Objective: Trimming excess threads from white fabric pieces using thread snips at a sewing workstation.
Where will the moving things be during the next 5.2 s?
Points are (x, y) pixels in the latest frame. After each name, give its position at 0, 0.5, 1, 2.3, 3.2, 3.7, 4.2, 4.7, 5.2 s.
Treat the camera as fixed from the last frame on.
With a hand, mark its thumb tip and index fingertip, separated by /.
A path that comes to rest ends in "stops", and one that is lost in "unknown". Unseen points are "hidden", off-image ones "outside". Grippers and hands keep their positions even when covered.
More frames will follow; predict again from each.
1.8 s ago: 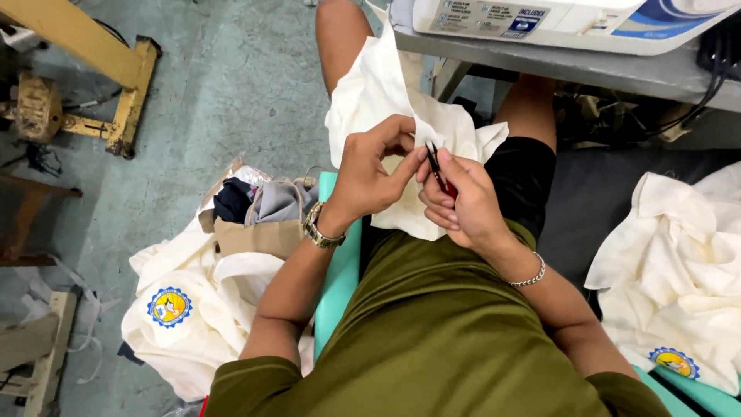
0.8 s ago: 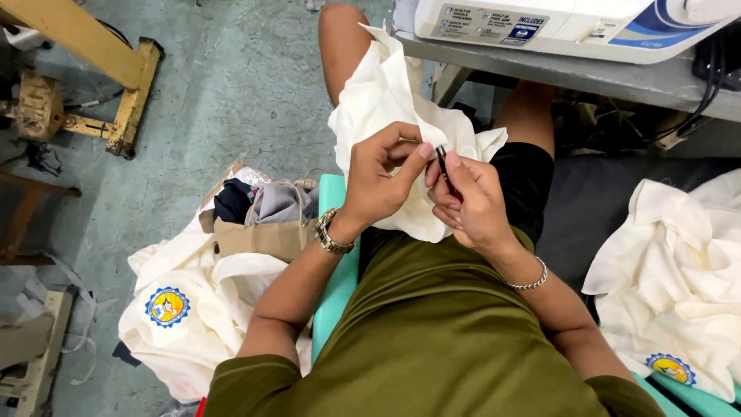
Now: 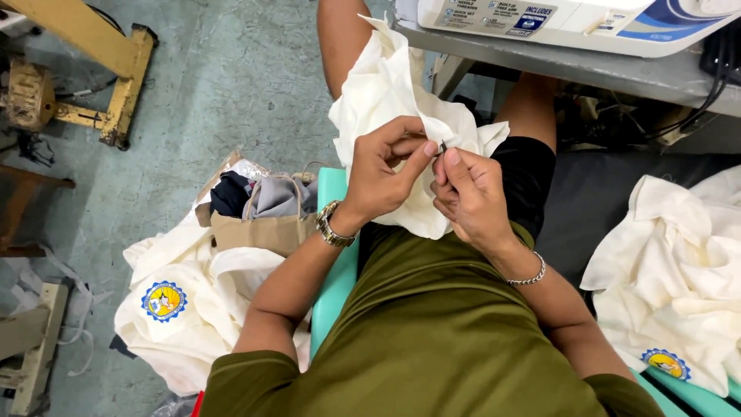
white fabric piece: (399, 123) (401, 122) (398, 122) (416, 129) (389, 128) (398, 130) (399, 132) (349, 138) (390, 139)
red and black thread snips: (448, 166) (451, 167) (450, 165) (407, 206) (422, 188) (448, 185) (440, 160) (286, 97) (397, 61)
left hand: (430, 144)/(438, 138) (428, 143)/(438, 134) (431, 148)/(436, 141) (393, 130)/(390, 143) (302, 141)/(320, 153) (418, 199)/(407, 208) (410, 215)/(396, 220) (364, 222)/(366, 225) (379, 142)/(375, 162)
right hand: (454, 149)/(440, 184) (457, 147)/(434, 179) (457, 145)/(440, 180) (393, 213)/(399, 213) (397, 194)/(402, 194) (425, 189)/(409, 156) (416, 157)/(407, 148) (281, 68)/(219, 71) (386, 60)/(376, 57)

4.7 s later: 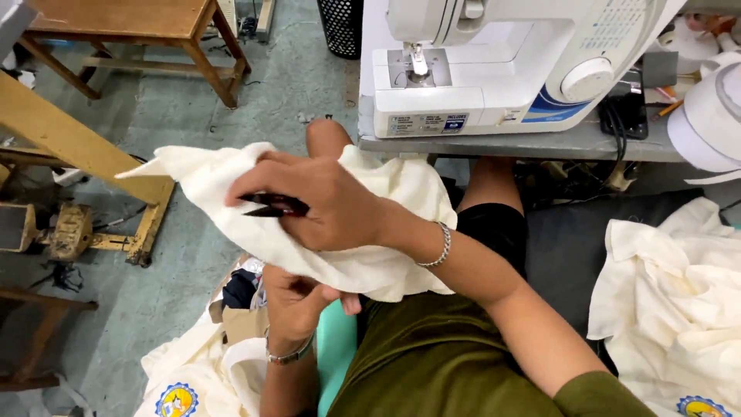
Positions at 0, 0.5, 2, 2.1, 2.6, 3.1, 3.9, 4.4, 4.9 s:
white fabric piece: (324, 226) (370, 224) (375, 210) (376, 213) (367, 209) (359, 204) stops
red and black thread snips: (278, 205) (366, 167) (389, 239) (389, 239) (404, 272) (411, 240) (411, 228) stops
left hand: (342, 285)/(348, 290) (360, 227)/(360, 244) (354, 189)/(356, 196) (356, 189)/(358, 197) (386, 184)/(386, 193) (390, 199)/(389, 203) stops
right hand: (274, 188)/(235, 196) (358, 167)/(350, 166) (373, 244)/(371, 251) (371, 242)/(371, 252) (385, 277)/(371, 291) (402, 233)/(376, 246) (412, 206)/(389, 227) (409, 208)/(385, 222) (408, 208)/(384, 222)

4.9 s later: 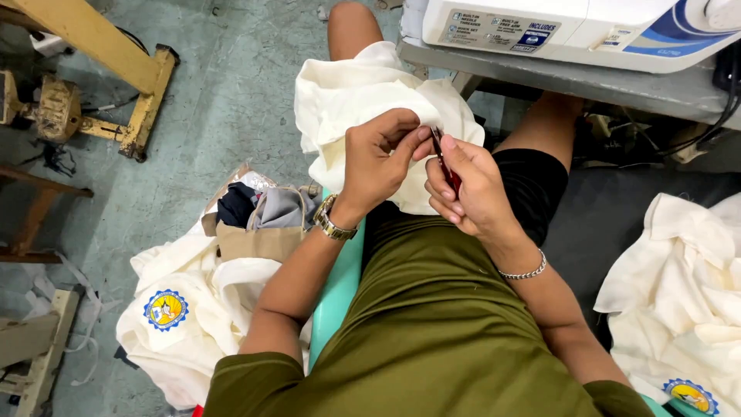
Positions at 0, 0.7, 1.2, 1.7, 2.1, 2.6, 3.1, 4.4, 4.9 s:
right hand: (448, 138)/(414, 151) (450, 137)/(421, 155) (450, 132)/(428, 161) (453, 137)/(424, 165) (448, 140)/(428, 170) stops

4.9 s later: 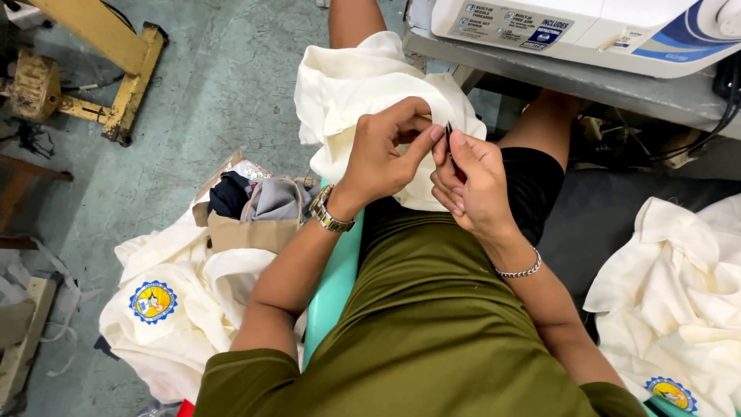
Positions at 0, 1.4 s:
red and black thread snips: (453, 153) (473, 140)
left hand: (436, 128)/(435, 124) (440, 130)/(427, 141)
right hand: (460, 130)/(437, 161) (452, 124)/(454, 132)

